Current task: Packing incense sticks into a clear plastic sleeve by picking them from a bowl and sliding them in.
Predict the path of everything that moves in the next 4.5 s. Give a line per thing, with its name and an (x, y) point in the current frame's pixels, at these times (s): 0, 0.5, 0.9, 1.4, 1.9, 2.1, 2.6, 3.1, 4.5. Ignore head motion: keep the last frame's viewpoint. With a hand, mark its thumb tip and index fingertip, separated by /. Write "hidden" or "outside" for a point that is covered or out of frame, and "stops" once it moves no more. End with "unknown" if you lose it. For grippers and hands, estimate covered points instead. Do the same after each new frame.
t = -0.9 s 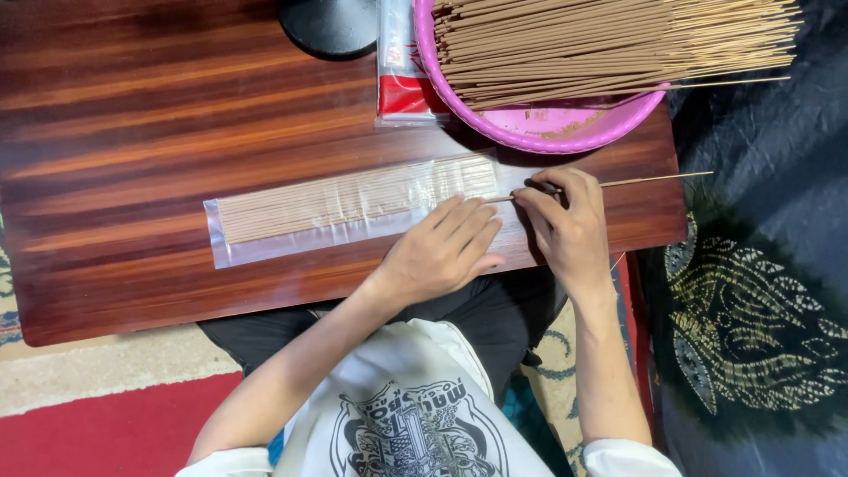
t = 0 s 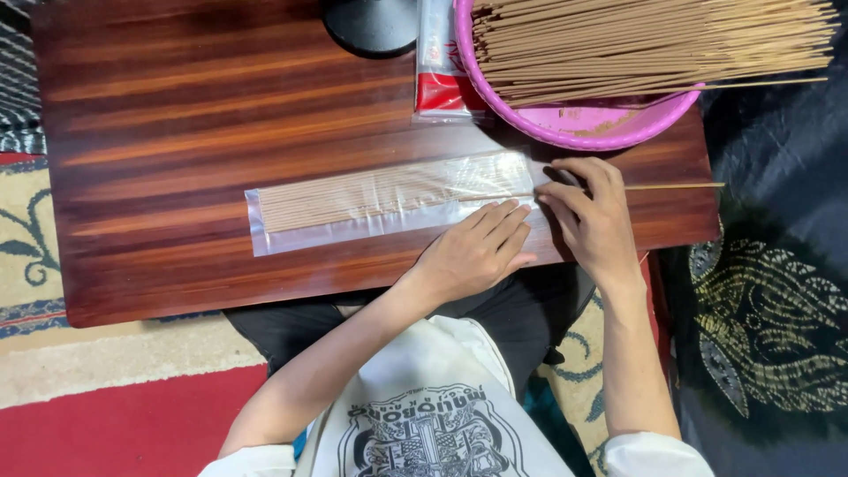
single incense stick: (590, 191) (572, 186) (567, 188) (562, 188) (555, 186) (534, 189) (519, 195) (503, 196) (438, 212)
left hand: (537, 250)/(527, 218) (530, 249)/(523, 219) (528, 251)/(521, 222) (529, 250)/(522, 221) (529, 255)/(529, 211) (520, 253)/(521, 216) (513, 251)/(506, 215) (518, 253)/(514, 215) (514, 258)/(511, 220)
right hand: (543, 192)/(541, 186) (554, 184)/(550, 182) (549, 187)/(548, 183) (544, 186)/(543, 183) (562, 184)/(561, 178) (539, 187)/(540, 182) (545, 188)/(546, 183) (546, 187)/(546, 184) (573, 194)/(557, 170)

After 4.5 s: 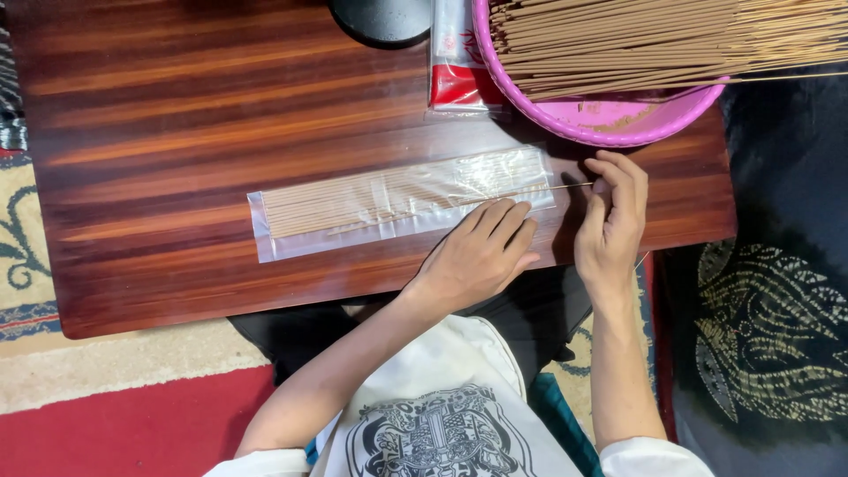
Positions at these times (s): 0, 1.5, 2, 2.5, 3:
left hand: (540, 252)/(537, 213) (346, 244)/(338, 241) (345, 231)/(333, 235) (357, 223)/(344, 176) (361, 224)/(332, 166)
right hand: (600, 186)/(584, 162) (371, 223)/(358, 197) (375, 219)/(356, 190) (380, 221)/(363, 187) (378, 221)/(370, 170)

